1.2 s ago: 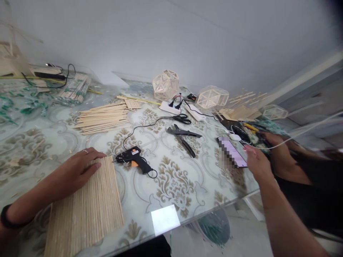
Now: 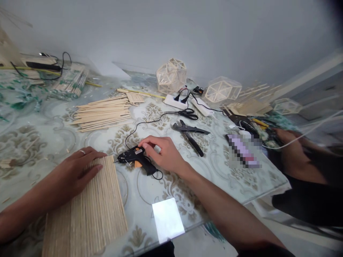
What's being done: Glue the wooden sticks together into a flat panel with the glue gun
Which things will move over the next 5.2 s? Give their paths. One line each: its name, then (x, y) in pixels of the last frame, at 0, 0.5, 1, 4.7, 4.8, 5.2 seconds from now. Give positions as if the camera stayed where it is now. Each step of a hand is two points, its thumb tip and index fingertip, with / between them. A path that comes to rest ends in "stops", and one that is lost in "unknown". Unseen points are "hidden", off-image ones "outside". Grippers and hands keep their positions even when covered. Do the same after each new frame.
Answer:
flat panel of wooden sticks: (88, 207) (88, 207) (88, 207) (88, 207) (88, 207) (92, 213)
right hand: (144, 145)/(139, 149) (137, 155)/(142, 152) (140, 165)/(138, 146) (129, 161)/(137, 168) stops

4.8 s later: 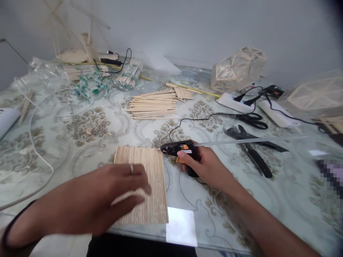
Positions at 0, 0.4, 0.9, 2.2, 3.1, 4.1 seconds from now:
black hot glue gun: (181, 149) (180, 150) (179, 152) (179, 157) (177, 153) (178, 156)
flat panel of wooden sticks: (138, 183) (137, 187) (138, 186) (139, 190) stops
left hand: (140, 186)/(146, 188) (149, 151)/(152, 143) (150, 172)/(155, 150) stops
right hand: (177, 151)/(185, 164) (177, 152)/(181, 162) (175, 153)/(176, 159) (176, 159)/(179, 162) (174, 155)/(178, 161) (176, 158)/(178, 161)

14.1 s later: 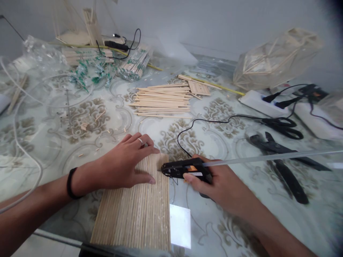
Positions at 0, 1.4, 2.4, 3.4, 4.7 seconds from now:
black hot glue gun: (187, 170) (185, 160) (200, 164) (198, 176) (198, 178)
flat panel of wooden sticks: (135, 198) (134, 199) (137, 198) (135, 184) (136, 183)
left hand: (153, 180)/(159, 155) (153, 180)/(159, 155) (150, 212)/(160, 161) (145, 212)/(165, 172) (143, 212)/(163, 172)
right hand: (184, 171)/(188, 175) (182, 163)/(184, 168) (195, 166)/(204, 178) (193, 178)/(198, 183) (189, 182)/(197, 187)

